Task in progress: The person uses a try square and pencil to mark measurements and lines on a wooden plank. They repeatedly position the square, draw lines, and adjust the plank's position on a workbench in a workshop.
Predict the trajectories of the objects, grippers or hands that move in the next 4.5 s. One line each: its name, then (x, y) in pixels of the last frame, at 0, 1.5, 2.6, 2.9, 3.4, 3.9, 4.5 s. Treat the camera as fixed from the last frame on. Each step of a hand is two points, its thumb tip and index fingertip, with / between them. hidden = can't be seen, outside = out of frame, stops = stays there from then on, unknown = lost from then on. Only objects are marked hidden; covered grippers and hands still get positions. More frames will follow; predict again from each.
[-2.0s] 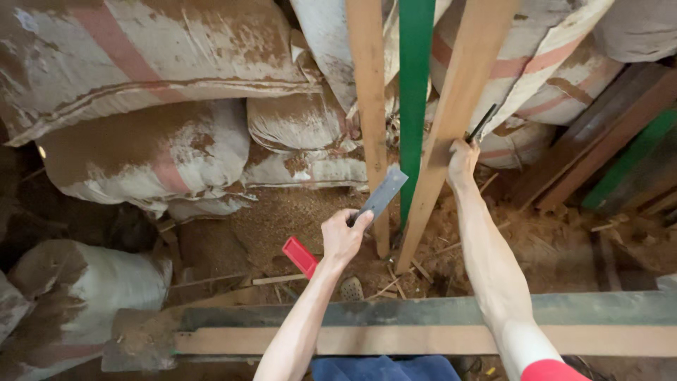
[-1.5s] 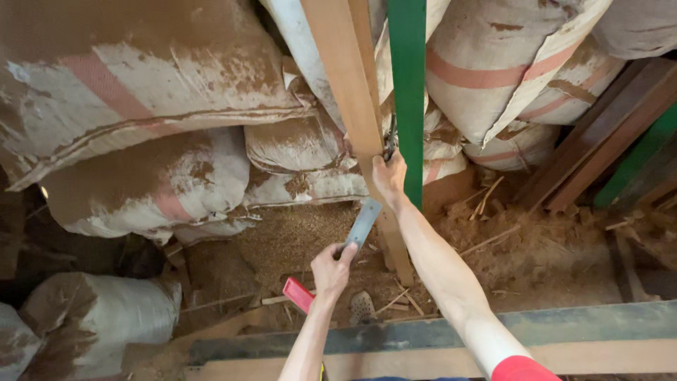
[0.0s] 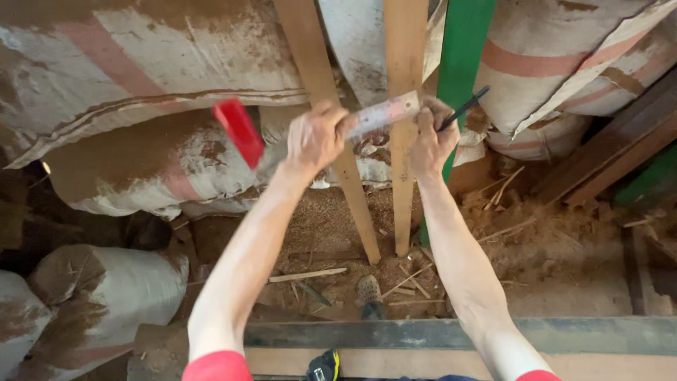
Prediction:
try square with red handle: (323, 132) (327, 96) outside outside outside stops
black pencil: (463, 108) (427, 110) outside outside outside outside outside
left hand: (354, 118)/(345, 122) (363, 84)/(355, 86) outside outside outside outside outside
right hand: (426, 113)/(431, 123) (419, 87)/(426, 105) outside outside outside outside outside

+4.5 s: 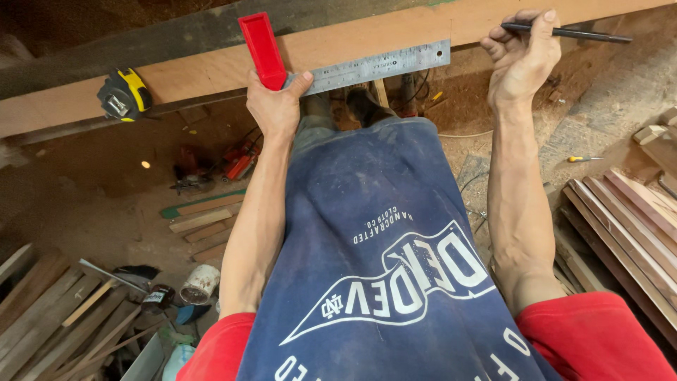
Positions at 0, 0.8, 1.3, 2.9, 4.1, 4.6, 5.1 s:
black pencil: (566, 33) (474, 30) (451, 26) (574, 23) hidden (444, 44) (443, 39)
right hand: (556, 16)/(524, 17) (432, 42)/(432, 39) (417, 43)/(417, 43) (518, 2)/(518, 9) (473, 21)/(473, 25) (427, 45)/(433, 36) (429, 47)/(430, 40)

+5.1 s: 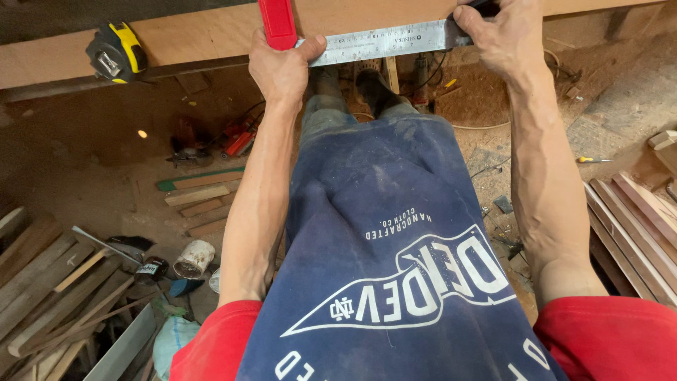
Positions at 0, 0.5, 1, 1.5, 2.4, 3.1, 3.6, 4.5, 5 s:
try square with red handle: (362, 45) (358, 39) outside outside outside outside outside outside (307, 2)
black pencil: (478, 4) outside (429, 19) (427, 6) (436, 14) (500, 19) (431, 62) (471, 59) (521, 37)
left hand: (320, 39)/(290, 32) (306, 27)/(286, 27) (370, 43)/(378, 70) (340, 57)/(386, 9) (346, 54)/(380, 14) (347, 55)/(382, 12) (345, 59)/(380, 14) (344, 62)/(380, 17) (305, 58)/(296, 17)
right hand: (461, 13)/(464, 4) outside/(464, 4) (383, 50)/(403, 70) (379, 32)/(401, 52) (385, 37)/(404, 58) (452, 25)/(446, 30) (415, 25)/(417, 19) (447, 28)/(449, 28) (495, 36)/(473, 44)

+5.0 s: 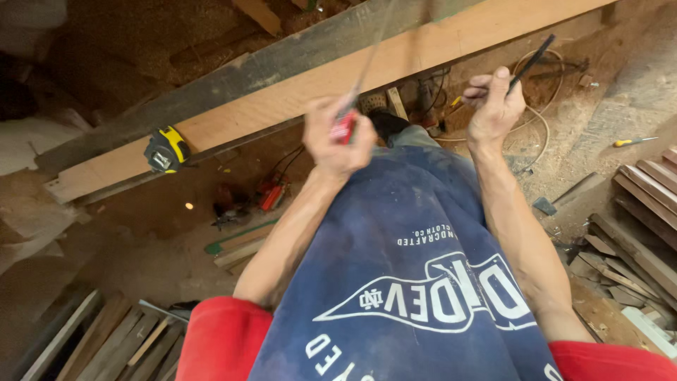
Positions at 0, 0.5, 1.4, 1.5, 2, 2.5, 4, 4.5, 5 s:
try square with red handle: (358, 87) (361, 90) (362, 90) (359, 91) (358, 94) (358, 94) (358, 94) (359, 95) (412, 57)
black pencil: (529, 66) (520, 44) (531, 40) (548, 38) (528, 44) (514, 55) (451, 41) (458, 36) (463, 67)
left hand: (360, 123)/(352, 99) (318, 107)/(315, 122) (320, 106)/(312, 113) (320, 107)/(313, 112) (323, 108)/(315, 118) (324, 107)/(315, 113) (323, 106)/(316, 111) (321, 110)/(314, 117) (416, 119)/(428, 82)
right hand: (505, 70)/(488, 79) (473, 52)/(488, 71) (482, 54)/(492, 68) (508, 48)/(502, 57) (511, 37)/(487, 42) (482, 44)/(475, 42) (438, 42)/(437, 29) (447, 42)/(443, 40) (426, 96)/(446, 104)

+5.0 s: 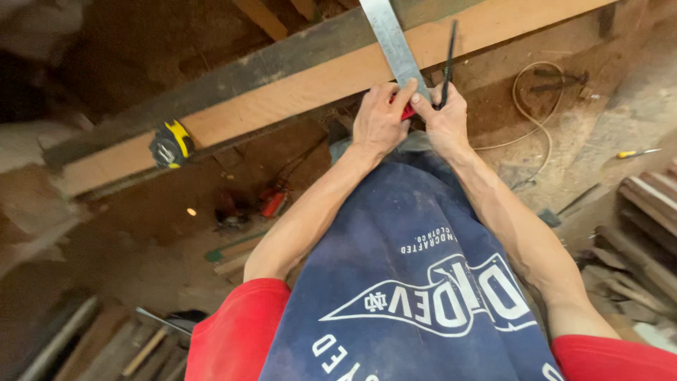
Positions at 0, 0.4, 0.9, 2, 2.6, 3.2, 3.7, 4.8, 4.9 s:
try square with red handle: (399, 55) (408, 49) (413, 50) (410, 53) (411, 46) (410, 41) (341, 81) (411, 31) (411, 32)
black pencil: (449, 64) (461, 55) (515, 59) (446, 71) (456, 86) (455, 87) (499, 91) (485, 38) (504, 49)
left hand: (405, 115)/(414, 78) (385, 115)/(415, 71) (385, 107)/(413, 69) (381, 115)/(409, 66) (380, 112)/(408, 63) (382, 108)/(409, 59) (334, 132)/(336, 113) (383, 101)/(414, 58) (383, 101)/(414, 58)
right hand: (415, 93)/(434, 100) (416, 84)/(434, 96) (502, 59)/(479, 70) (432, 58)/(435, 49) (437, 62)/(438, 57) (435, 62)/(437, 59) (476, 81)/(476, 85) (452, 51)/(450, 63) (491, 47)/(475, 57)

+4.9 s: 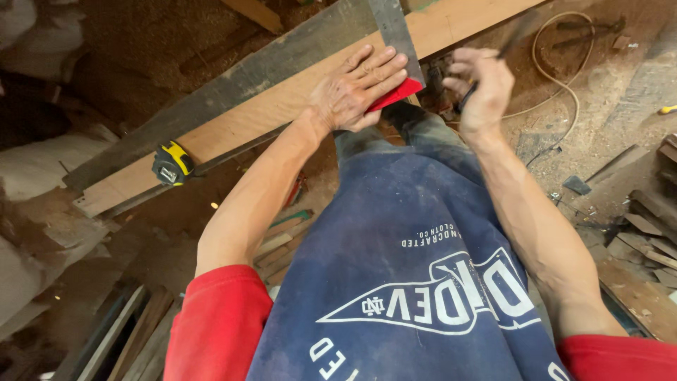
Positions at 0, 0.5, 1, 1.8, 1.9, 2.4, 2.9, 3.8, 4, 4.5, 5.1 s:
try square with red handle: (398, 42) (400, 44) (396, 51) (138, 204) (122, 210) (120, 207) (248, 143) (243, 137) (233, 143) (206, 140) (281, 138)
black pencil: (501, 55) (453, 68) (491, 75) (197, 147) (169, 153) (151, 159) (361, 92) (152, 158) (134, 181) (90, 253) (403, 69)
yellow and black tape measure: (172, 163) (172, 163) (172, 163) (172, 163) (172, 163) (172, 163) (172, 163) (171, 158) (147, 186) (73, 256) (83, 208)
left hand: (375, 116)/(403, 71) (377, 119)/(405, 70) (375, 117)/(396, 75) (151, 252)/(172, 243) (138, 259)/(158, 249) (113, 254)/(135, 248) (214, 171)/(221, 172) (215, 171)/(214, 175) (214, 167)/(211, 167) (196, 166)/(193, 167) (246, 161)/(230, 160)
right hand: (486, 54)/(470, 65) (435, 59)/(437, 53) (469, 65)/(464, 71) (210, 171)/(212, 157) (184, 180)/(187, 161) (151, 183)/(156, 166) (329, 96)/(345, 108) (179, 168)/(158, 142) (159, 194)/(140, 174) (121, 263)/(93, 237) (365, 71)/(375, 83)

